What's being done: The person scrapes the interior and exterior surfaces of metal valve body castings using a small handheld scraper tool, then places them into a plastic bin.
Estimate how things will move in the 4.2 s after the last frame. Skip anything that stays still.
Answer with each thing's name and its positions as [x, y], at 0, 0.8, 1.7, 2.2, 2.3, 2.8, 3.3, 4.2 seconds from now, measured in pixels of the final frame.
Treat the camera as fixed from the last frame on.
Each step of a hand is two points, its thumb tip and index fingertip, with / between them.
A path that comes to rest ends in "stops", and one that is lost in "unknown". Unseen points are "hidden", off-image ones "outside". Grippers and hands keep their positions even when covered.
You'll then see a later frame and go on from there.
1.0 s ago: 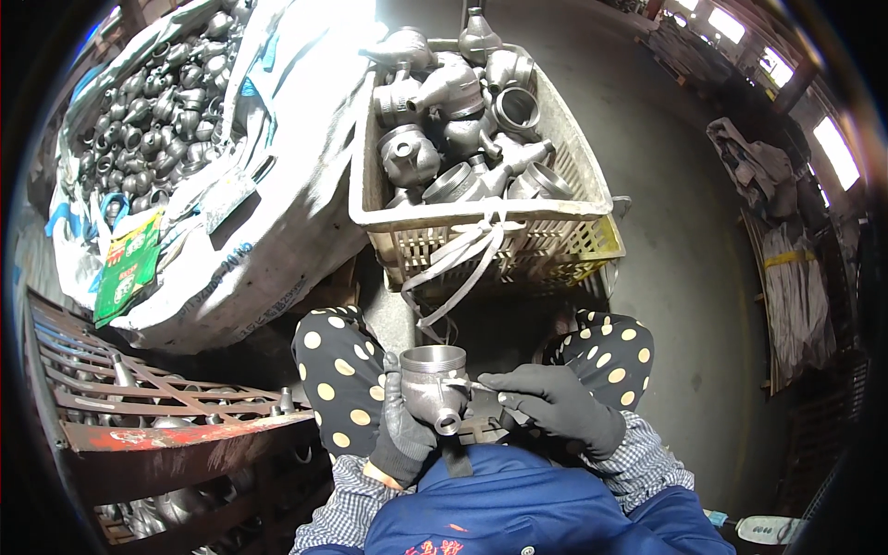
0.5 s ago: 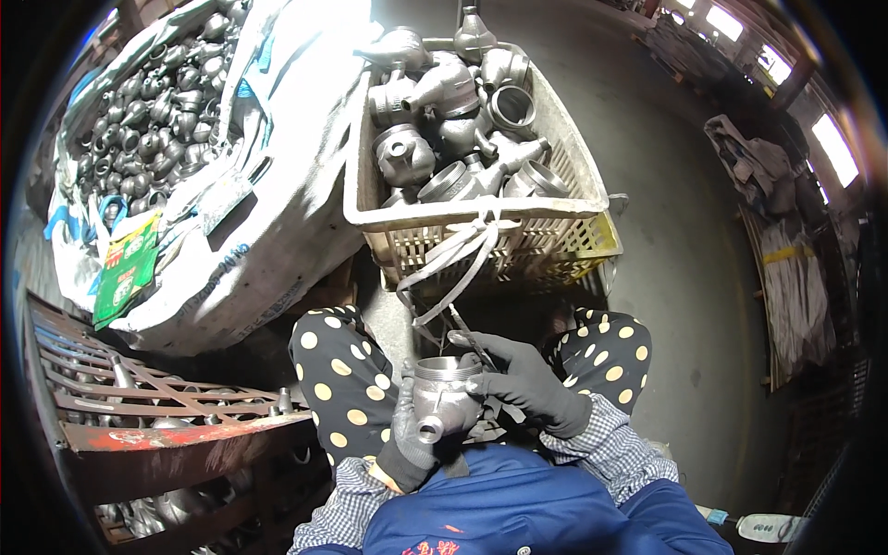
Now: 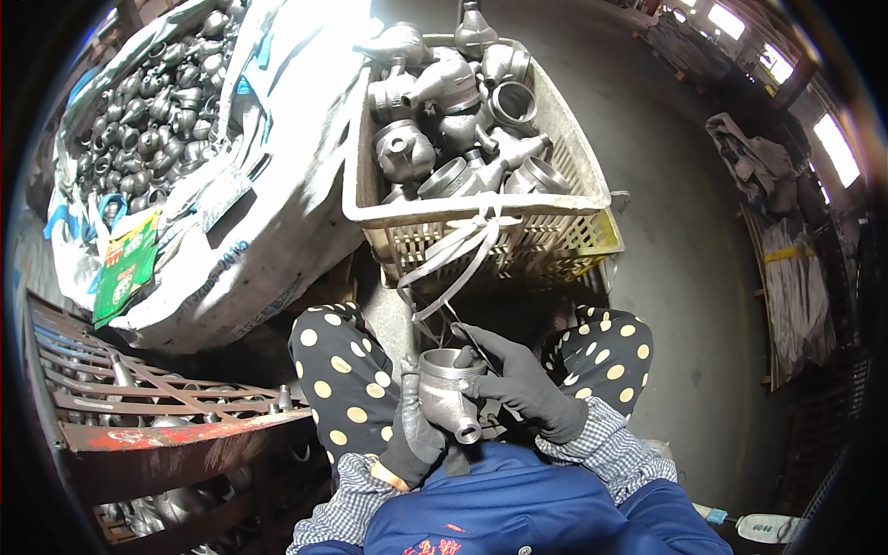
metal valve body casting: [450, 390] [448, 377] [471, 364] [450, 344] [448, 343] [445, 343] stops
small flat metal scraper: [466, 334] [488, 382] [510, 343] [470, 371] [467, 371] [464, 372] [466, 371] [470, 378]
left hand: [400, 364]/[452, 358] [407, 363]/[455, 358] [461, 392]/[465, 372] [440, 402]/[455, 374] [441, 401]/[453, 374] [446, 388]/[449, 368] stops
right hand: [466, 385]/[459, 330] [468, 416]/[470, 362] [524, 380]/[514, 340] [506, 405]/[486, 375] stops

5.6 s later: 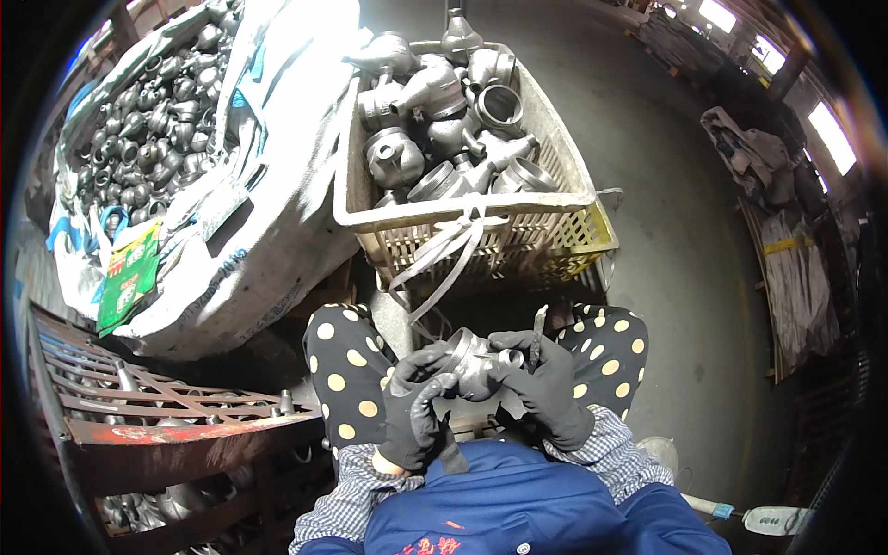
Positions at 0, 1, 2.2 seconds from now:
small flat metal scraper: [537, 333] [567, 312] [535, 315]
left hand: [447, 376]/[436, 354] [414, 359]/[420, 340] [440, 365]/[440, 344]
right hand: [492, 368]/[496, 341] [521, 345]/[520, 322] [522, 326]/[509, 347]

